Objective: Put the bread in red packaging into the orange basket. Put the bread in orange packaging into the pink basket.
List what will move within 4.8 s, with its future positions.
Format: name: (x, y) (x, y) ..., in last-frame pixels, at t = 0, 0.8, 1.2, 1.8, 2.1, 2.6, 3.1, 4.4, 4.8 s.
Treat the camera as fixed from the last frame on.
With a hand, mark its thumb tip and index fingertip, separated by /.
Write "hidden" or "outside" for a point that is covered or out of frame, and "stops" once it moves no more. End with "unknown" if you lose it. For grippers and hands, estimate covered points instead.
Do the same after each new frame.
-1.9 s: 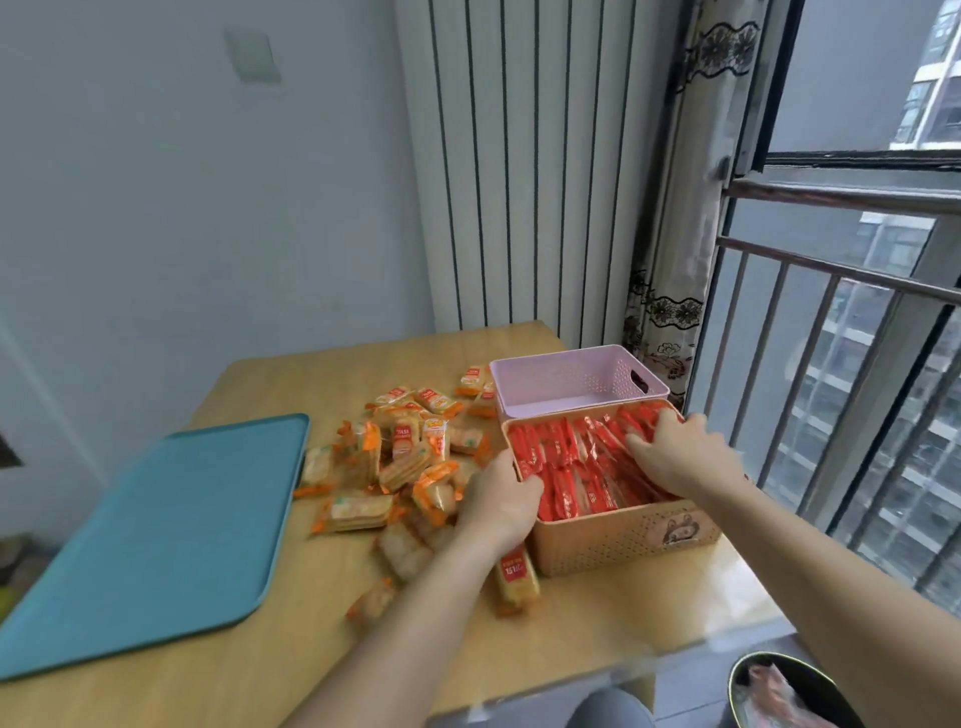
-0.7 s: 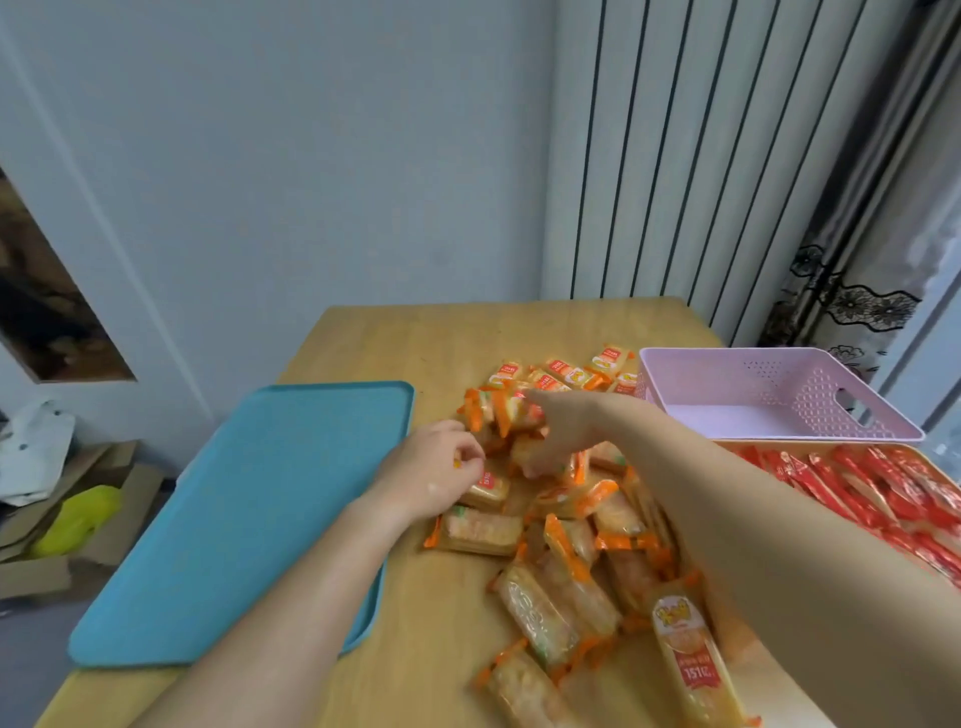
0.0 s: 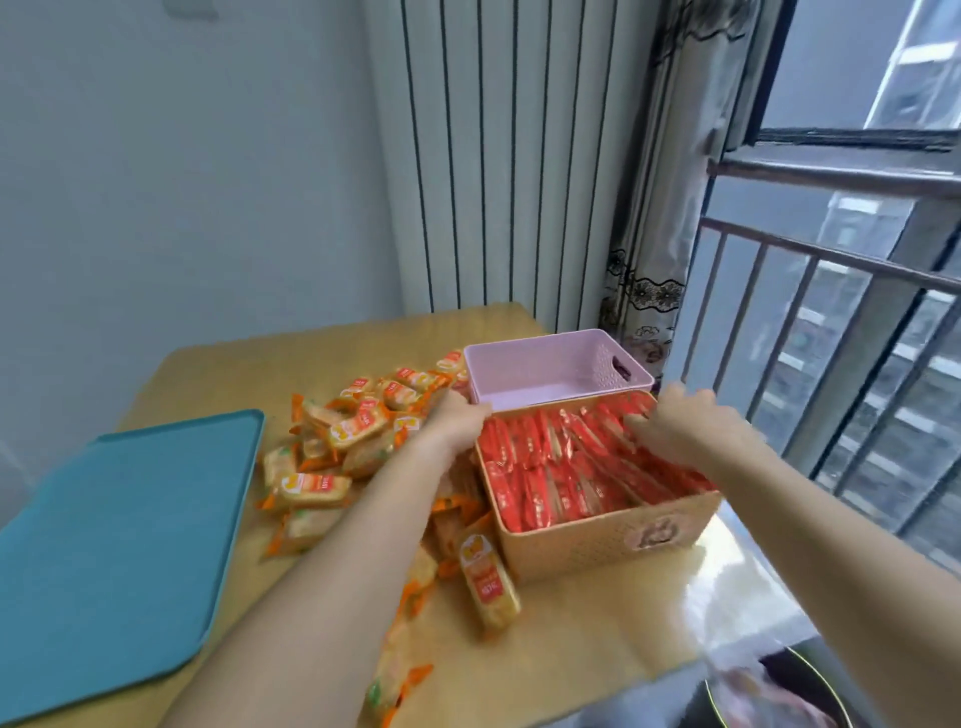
orange basket of red bread packets: (593, 480) (577, 456) (470, 284) (563, 289) (580, 344) (551, 369) (542, 361) stops
pink basket: (553, 371) (553, 371) (561, 384) (626, 429) (625, 426) (613, 434) (607, 468) stops
bunch of orange-wrapped bread: (435, 578) (435, 578) (435, 578) (435, 578) (435, 578) (435, 578) (435, 578) (411, 541) (412, 535)
left hand: (492, 410)/(482, 419) (493, 382)/(499, 396) (356, 281)/(364, 284) (480, 283)/(487, 289) (511, 322)/(518, 329) (483, 322)/(475, 319) (415, 511)/(416, 511) (377, 504)/(337, 514) (413, 538)/(358, 498)
right hand: (624, 415)/(674, 398) (663, 379)/(651, 408) (570, 381)/(557, 360) (577, 475)/(608, 495) (563, 477)/(590, 497) (531, 470)/(559, 497) (480, 525)/(501, 510) (382, 508)/(425, 459) (365, 513)/(402, 498)

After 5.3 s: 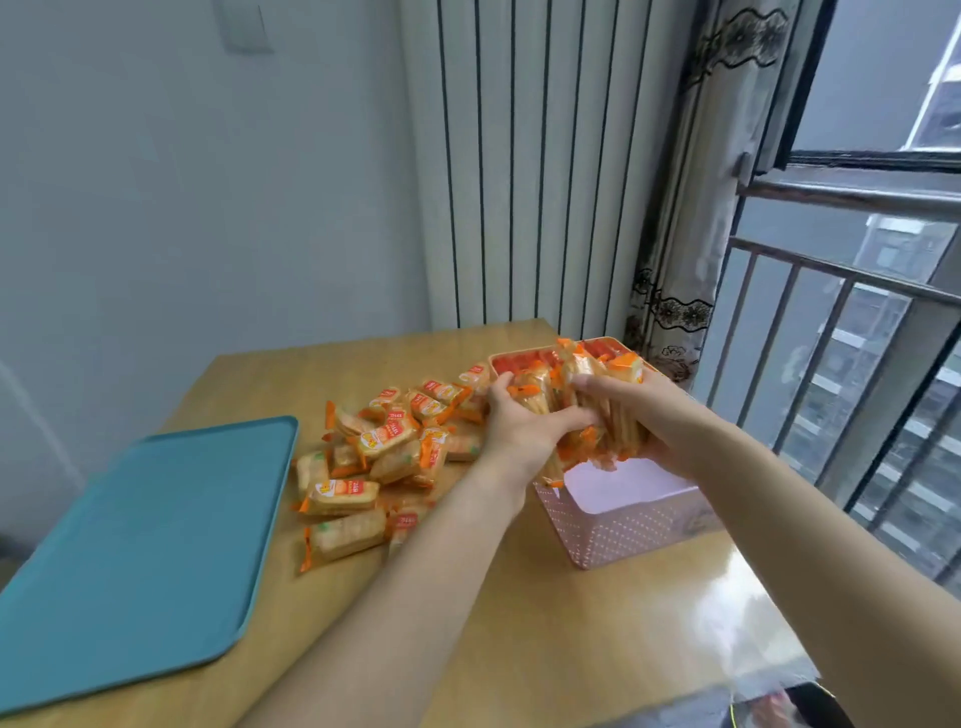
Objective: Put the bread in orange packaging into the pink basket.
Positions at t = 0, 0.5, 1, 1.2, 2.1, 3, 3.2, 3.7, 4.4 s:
bunch of orange-wrapped bread: (578, 408) (600, 478) (560, 510) (565, 515) (575, 520) (575, 520) (564, 519) (561, 505) (561, 499)
left hand: (609, 418)/(515, 364) (556, 470)/(562, 437) (554, 465)/(533, 435) (550, 494)/(540, 438) (518, 449)/(522, 440) (510, 446)/(535, 443) (513, 442)/(531, 451) (524, 437)/(538, 433) (550, 446)/(550, 441)
right hand: (564, 387)/(571, 392) (621, 410)/(614, 403) (532, 465)/(538, 457) (550, 452)/(549, 455) (562, 426)/(560, 438) (563, 428)/(549, 434) (538, 499)/(551, 481) (536, 442)/(555, 451) (569, 473)/(592, 464)

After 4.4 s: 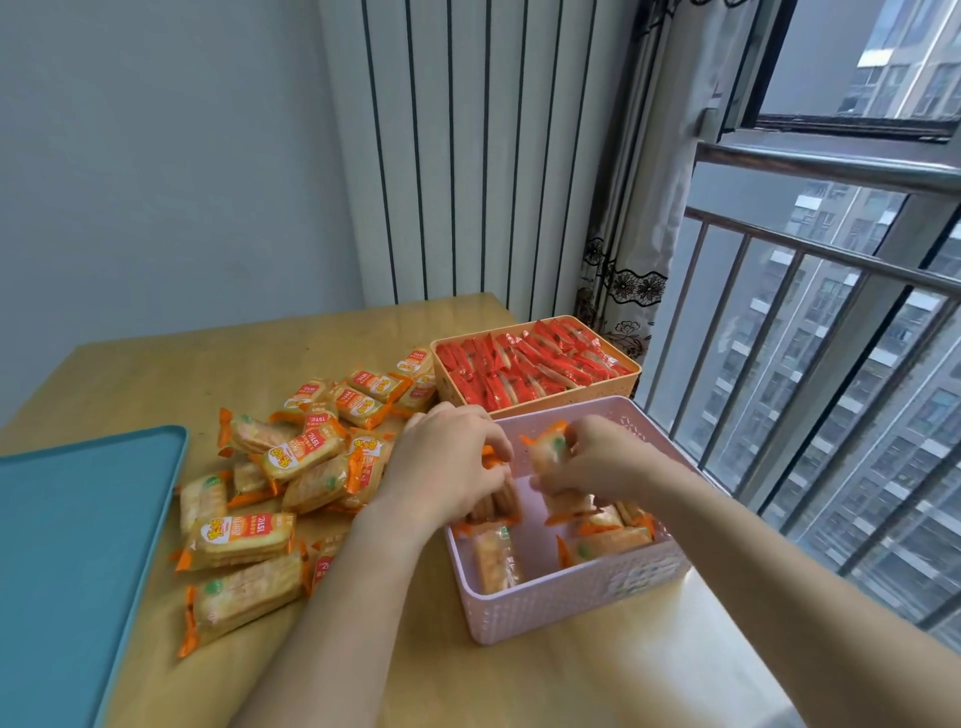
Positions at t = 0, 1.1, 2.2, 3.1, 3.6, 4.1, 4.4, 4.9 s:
bunch of orange-wrapped bread: (518, 498) (514, 494) (532, 491) (543, 482) (546, 484) (560, 487) (561, 486) (521, 461)
orange-wrapped bread packet: (608, 543) (608, 543) (608, 543) (608, 543) (589, 543) (606, 437) (626, 439) (588, 451)
left hand: (511, 458)/(510, 451) (520, 452)/(532, 440) (570, 454)/(562, 418) (565, 467)/(567, 409) (563, 445)/(573, 405) (602, 435)/(593, 389) (583, 426)/(583, 398) (476, 550)/(529, 555)
right hand: (534, 488)/(561, 475) (571, 488)/(576, 469) (628, 460)/(619, 462) (588, 469)/(577, 457) (608, 531)/(578, 519) (620, 437)/(619, 424) (623, 432)/(613, 404) (622, 452)/(600, 437)

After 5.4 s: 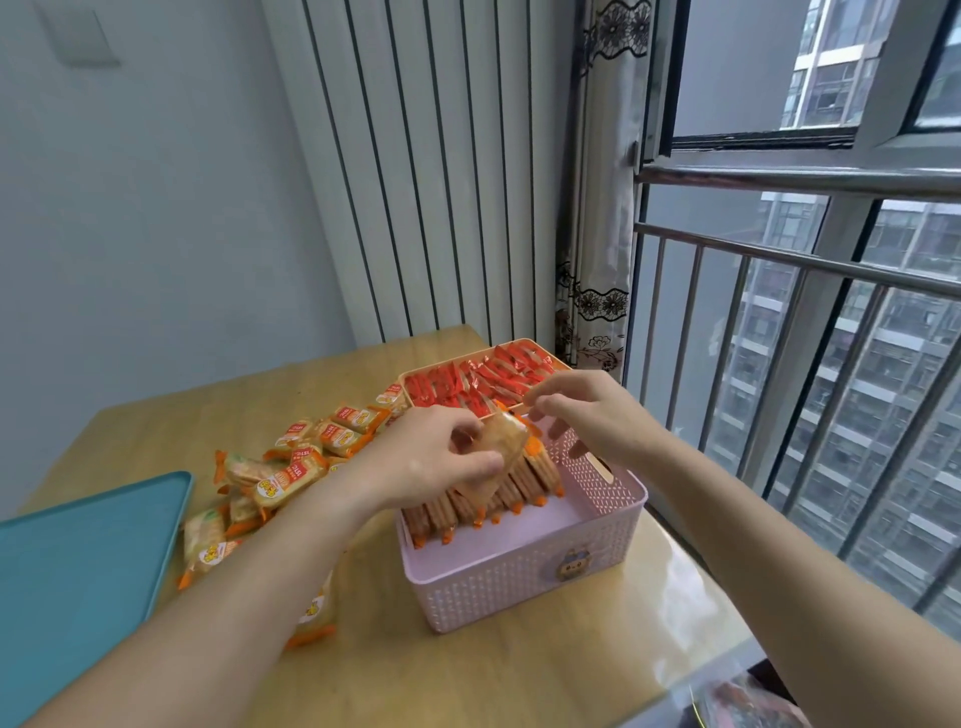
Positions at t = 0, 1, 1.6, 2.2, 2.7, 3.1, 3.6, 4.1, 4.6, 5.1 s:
bunch of orange-wrapped bread: (480, 495) (485, 481) (402, 498) stops
bunch of orange-wrapped bread: (225, 558) (225, 558) (237, 583) (215, 551) (220, 530) (238, 556) (195, 557) (486, 481) (461, 524) (425, 536)
orange-wrapped bread packet: (493, 455) (559, 454) (556, 454) (556, 454) (556, 454) (556, 454) (556, 454) hidden hidden hidden
left hand: (506, 457)/(489, 450) (468, 436)/(483, 422) (264, 608)/(243, 580) (236, 596)/(234, 537) (230, 545)/(205, 551) (272, 590)/(232, 555) (249, 542)/(219, 520) (525, 469)/(463, 424) (399, 480)/(417, 476) (431, 473)/(411, 439)
right hand: (540, 399)/(525, 402) (560, 424)/(548, 410) (294, 597)/(314, 554) (300, 539)/(300, 484) (302, 512)/(332, 479) (302, 551)/(318, 508) (218, 534)/(244, 504) (513, 406)/(498, 428) (457, 479)/(469, 482) (428, 489)/(430, 488)

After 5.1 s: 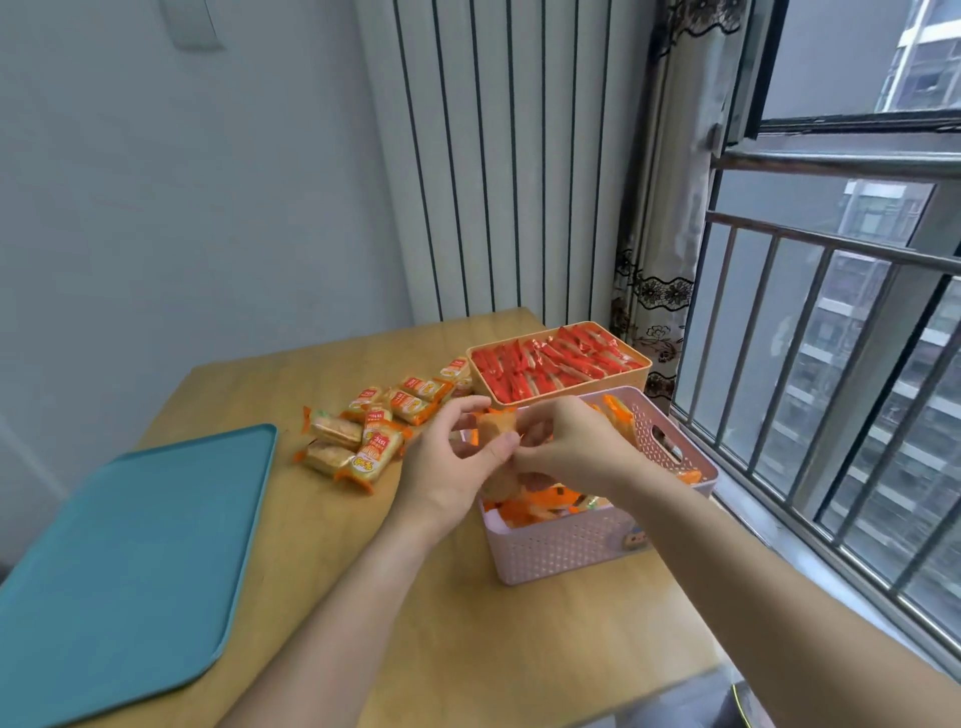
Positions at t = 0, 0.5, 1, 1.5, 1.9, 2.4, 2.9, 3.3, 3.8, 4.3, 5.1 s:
bunch of orange-wrapped bread: (518, 483) (520, 484) (538, 474) (528, 488) (518, 488) (520, 487) (526, 476) (522, 484) (526, 487) (533, 484) (549, 484)
orange-wrapped bread packet: hidden hidden hidden hidden hidden hidden (565, 442) (550, 444) (545, 464) (539, 483) hidden
left hand: (512, 434)/(494, 401) (498, 458)/(495, 429) (495, 472)/(497, 450) (514, 462)/(517, 434) (514, 487)/(521, 461) (490, 486)/(505, 437) (521, 494)/(510, 417) (547, 475)/(530, 440) (519, 484)/(529, 425) (545, 472)/(542, 441) (541, 480)/(534, 445)
right hand: (507, 450)/(508, 449) (548, 496)/(544, 486) (561, 418)/(563, 433) (548, 451)/(532, 472) (543, 508)/(531, 510) (554, 506)/(538, 505) (583, 441)/(576, 440) (561, 443)/(553, 436) (560, 473)/(558, 451) (612, 416)/(597, 413) (578, 461)/(568, 456)

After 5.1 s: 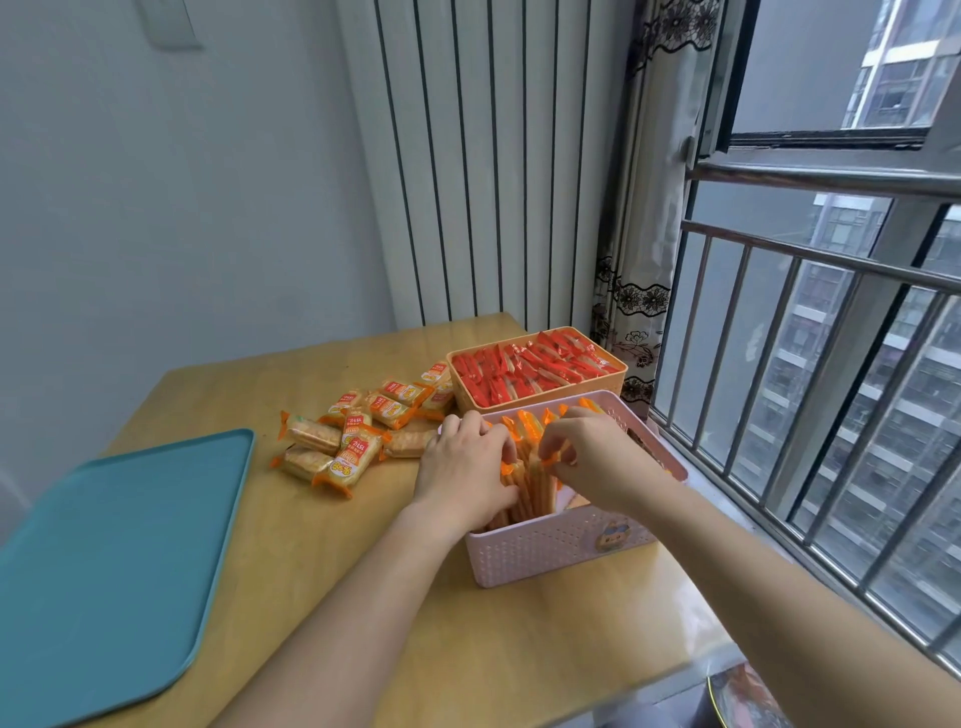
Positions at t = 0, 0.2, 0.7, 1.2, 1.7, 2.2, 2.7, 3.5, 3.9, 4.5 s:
bunch of orange-wrapped bread: (526, 488) (528, 486) (530, 494) (531, 492) (541, 484) (555, 488) (555, 491) (557, 491) (556, 493) (566, 484)
orange-wrapped bread packet: hidden hidden hidden hidden hidden (642, 486) (625, 484) (593, 473) (594, 459) (580, 466)
left hand: (518, 483)/(511, 449) (544, 487)/(534, 434) (534, 480)/(533, 448) (534, 478)/(530, 447) (553, 480)/(532, 437) (579, 476)/(560, 435) (562, 467)/(556, 432) (559, 470)/(557, 437) (560, 468)/(556, 437) (590, 471)/(572, 414)
right hand: (554, 464)/(544, 459) (561, 472)/(547, 467) (591, 484)/(602, 467) (585, 486)/(601, 476) (545, 448)/(574, 473) (601, 463)/(598, 463) (634, 445)/(635, 444) (606, 436)/(613, 438) (584, 425)/(611, 432) (583, 441)/(582, 427)

